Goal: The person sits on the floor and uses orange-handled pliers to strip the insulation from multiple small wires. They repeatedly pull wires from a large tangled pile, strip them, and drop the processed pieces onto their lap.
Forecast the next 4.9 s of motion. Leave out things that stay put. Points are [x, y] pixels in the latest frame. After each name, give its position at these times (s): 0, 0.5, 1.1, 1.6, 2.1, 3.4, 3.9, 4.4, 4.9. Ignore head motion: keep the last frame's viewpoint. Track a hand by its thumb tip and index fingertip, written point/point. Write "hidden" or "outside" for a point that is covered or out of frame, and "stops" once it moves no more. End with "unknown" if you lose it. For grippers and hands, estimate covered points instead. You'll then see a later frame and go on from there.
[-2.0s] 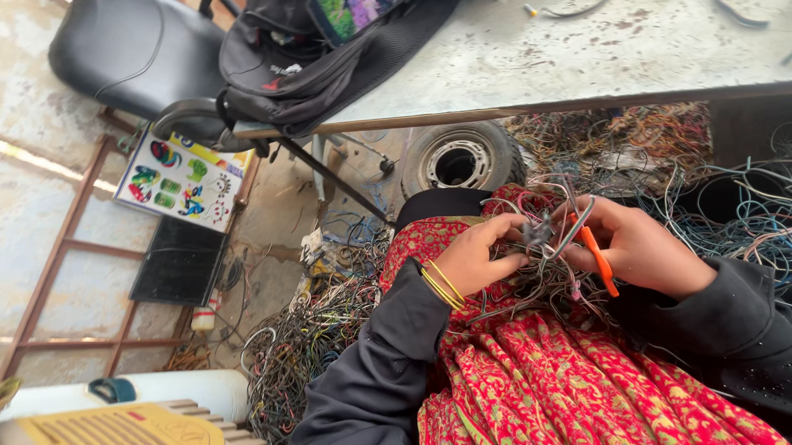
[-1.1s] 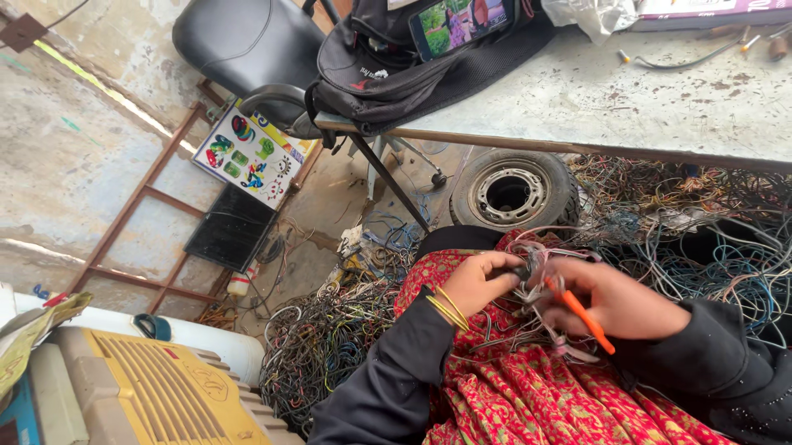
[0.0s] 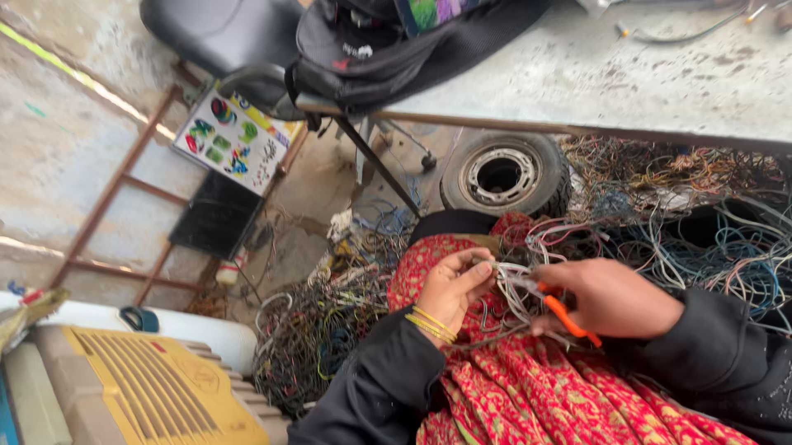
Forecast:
orange-handled scissors: [552, 303] [566, 264] [569, 246] [544, 260] [543, 257] [545, 266] [555, 251] [545, 258] [546, 261]
white wire piece with pink connector: [511, 282] [512, 295] [524, 290] [534, 292] [541, 294] [523, 300] [531, 299] [530, 308] [532, 310]
left hand: [485, 266]/[488, 255] [476, 270]/[482, 259] [478, 257]/[482, 250] [488, 263]/[492, 253] [499, 268]/[500, 257] [501, 268]/[499, 257] [489, 257]/[497, 248] [502, 266]/[519, 263] [502, 267]/[516, 265]
right hand: [536, 332]/[527, 277] [544, 286]/[551, 232] [575, 258]/[570, 227] [552, 278]/[542, 237] [542, 283]/[536, 240] [537, 276]/[554, 266] [563, 264]/[554, 232] [554, 276]/[541, 234] [552, 284]/[535, 234]

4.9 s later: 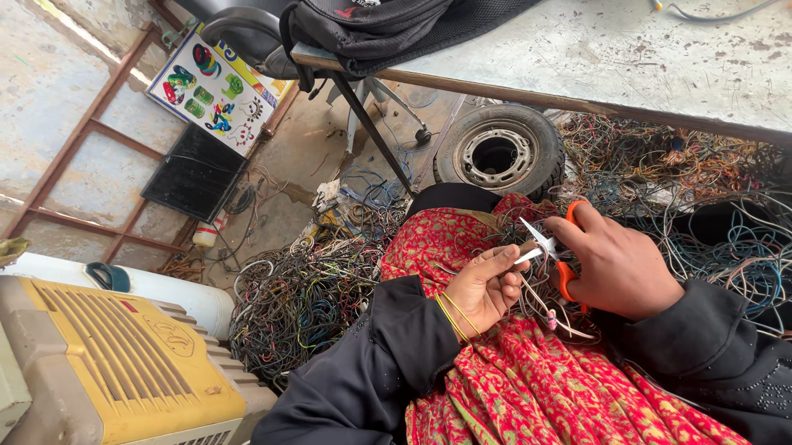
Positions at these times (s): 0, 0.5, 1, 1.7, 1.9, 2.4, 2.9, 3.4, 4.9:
orange-handled scissors: [556, 247] [557, 248] [554, 250] [594, 226] [592, 229] [601, 224] [600, 228] [620, 227] [662, 215]
white wire piece with pink connector: [535, 297] [530, 298] [518, 291] [508, 294] [537, 321] [530, 316] [548, 330] [548, 330] hidden
grey wire piece with beige sleeve: hidden hidden hidden hidden hidden hidden hidden [586, 291] [577, 255]
left hand: [507, 251]/[521, 250] [508, 255]/[514, 254] [504, 250]/[510, 250] [500, 256]/[507, 255] [523, 319]/[537, 305] [509, 313]/[516, 305] [573, 288]/[562, 277] [580, 287]/[580, 274] [541, 242]/[544, 232]
right hand: [559, 272]/[547, 219] [563, 273]/[549, 222] [562, 264]/[562, 242] [559, 239]/[576, 225] [560, 239]/[574, 222] [564, 238]/[577, 220] [565, 242]/[576, 226] [580, 239]/[593, 221] [644, 231]/[668, 187]

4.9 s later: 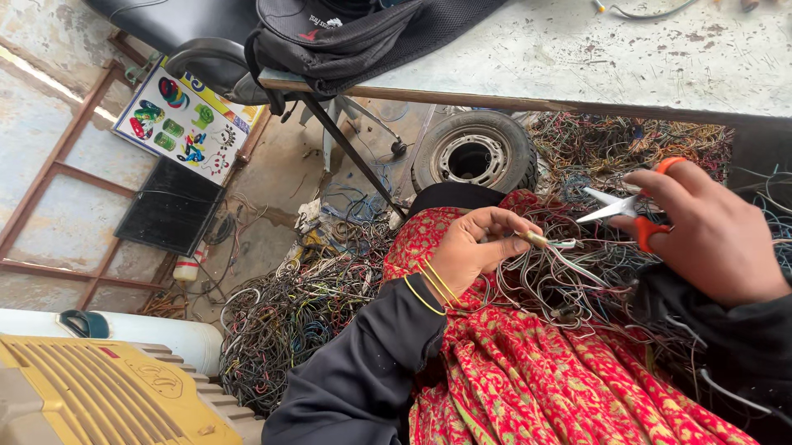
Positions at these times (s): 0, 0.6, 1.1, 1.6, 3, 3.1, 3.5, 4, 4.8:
orange-handled scissors: [632, 206] [593, 242] [575, 255] [573, 258] [588, 229] [581, 234] [582, 243] [571, 250] [642, 225]
grey wire piece with beige sleeve: [557, 252] [559, 254] [550, 251] [550, 253] [559, 247] [565, 249] [576, 256] [559, 264] hidden
left hand: [521, 242]/[523, 232] [533, 248]/[540, 232] [536, 258]/[549, 247] [540, 259]/[554, 251] [523, 235]/[535, 228] [529, 237]/[540, 233] [537, 248]/[541, 248] [542, 253]/[553, 252] [513, 240]/[519, 235]
right hand: [617, 223]/[634, 179] [584, 259]/[586, 211] [568, 272]/[572, 223] [566, 275]/[574, 227] [577, 252]/[593, 206] [574, 254]/[585, 209] [558, 273]/[576, 215] [586, 258]/[581, 244] [603, 220]/[631, 182]

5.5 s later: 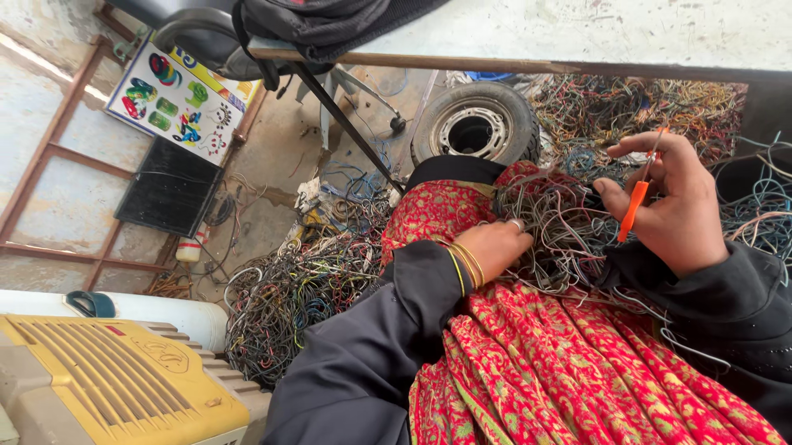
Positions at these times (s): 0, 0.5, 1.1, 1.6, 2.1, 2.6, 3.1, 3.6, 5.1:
orange-handled scissors: [641, 188] [637, 194] [593, 202] [585, 204] [565, 228] [561, 234] [561, 236] [560, 243] [569, 244]
grey wire piece with dark connector: hidden hidden [527, 193] [521, 200] [578, 221] [571, 229] [558, 223] [557, 236] [567, 217]
left hand: [517, 253]/[520, 246] [514, 244]/[520, 238] [502, 200]/[505, 178] [486, 188]/[505, 180] [520, 213]/[535, 213] [523, 224]/[540, 217] [523, 233]/[540, 227] [524, 245]/[539, 238] [536, 236]/[544, 235]
right hand: [598, 188]/[624, 149] [596, 195]/[615, 156] [568, 219]/[584, 178] [557, 232]/[576, 181] [543, 260]/[557, 196] [538, 261]/[557, 216] [558, 240]/[562, 214] [547, 237]/[561, 220] [560, 260]/[573, 223]

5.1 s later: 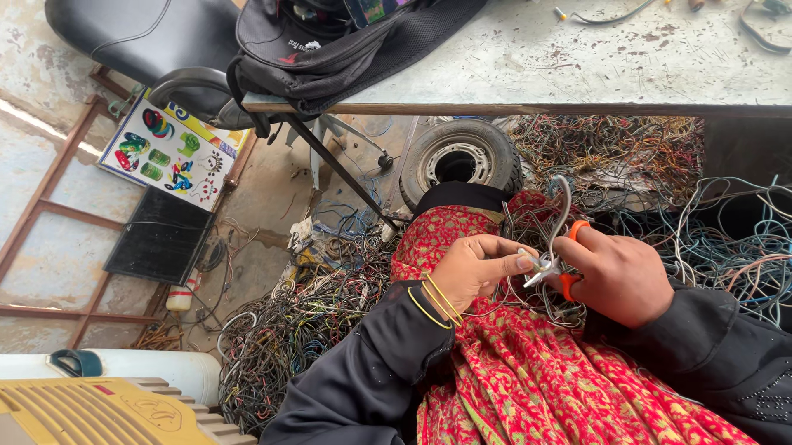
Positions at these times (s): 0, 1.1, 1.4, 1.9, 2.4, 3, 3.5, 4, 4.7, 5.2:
orange-handled scissors: [557, 267] [548, 249] [561, 235] [546, 247] [551, 244] [546, 253] [544, 248] [544, 256] [558, 244] [560, 243]
grey wire piece with dark connector: [552, 241] [502, 234] [506, 244] [526, 249] [534, 250] [537, 254] [532, 253] [538, 257] [485, 244] hidden
left hand: [524, 262]/[532, 260] [488, 229]/[492, 224] [481, 233]/[484, 236] [504, 240]/[511, 246] [510, 251]/[508, 253] [514, 255]/[512, 258] [504, 246]/[508, 246] [513, 256]/[511, 258] [472, 240]/[477, 233] [506, 272]/[509, 243]
right hand: [550, 282]/[558, 247] [530, 283]/[551, 227] [545, 247]/[562, 212] [539, 265]/[553, 217] [542, 262]/[555, 227] [535, 276]/[543, 229] [546, 256]/[553, 239] [537, 274]/[539, 233] [535, 255]/[561, 243] [533, 253]/[554, 239]

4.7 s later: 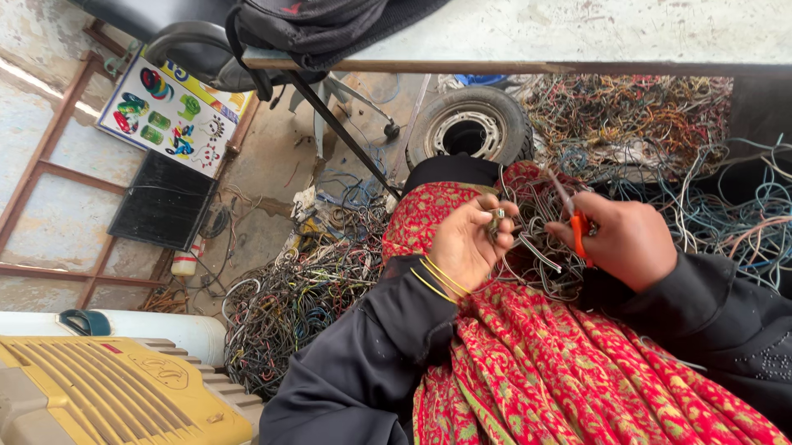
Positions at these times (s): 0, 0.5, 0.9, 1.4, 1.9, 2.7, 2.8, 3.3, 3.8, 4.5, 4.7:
orange-handled scissors: [575, 220] [577, 219] [576, 220] [578, 250] [590, 218] [584, 249] [581, 240] [567, 226] [560, 240] [565, 236] [595, 208]
grey wire piece with pale sleeve: [538, 252] [534, 254] [510, 225] [508, 217] [547, 215] [531, 191] [529, 193] [533, 218] [564, 242] [537, 222] [522, 216]
left hand: [485, 214]/[490, 207] [518, 248]/[522, 219] [509, 213]/[516, 202] [525, 226]/[535, 218] [560, 260]/[540, 223] [487, 199]/[501, 192] [487, 198]/[502, 191] [506, 209]/[527, 205] [520, 229]/[536, 223] [517, 219]/[536, 215] [498, 207]/[518, 204]
right hand: [551, 231]/[579, 220] [548, 229]/[572, 215] [544, 240]/[568, 215] [544, 257]/[549, 234] [563, 221]/[574, 216] [540, 263]/[560, 233] [536, 264]/[571, 228] [545, 263]/[565, 201] [537, 283]/[558, 217] [547, 254]/[573, 227] [579, 216]/[595, 183]

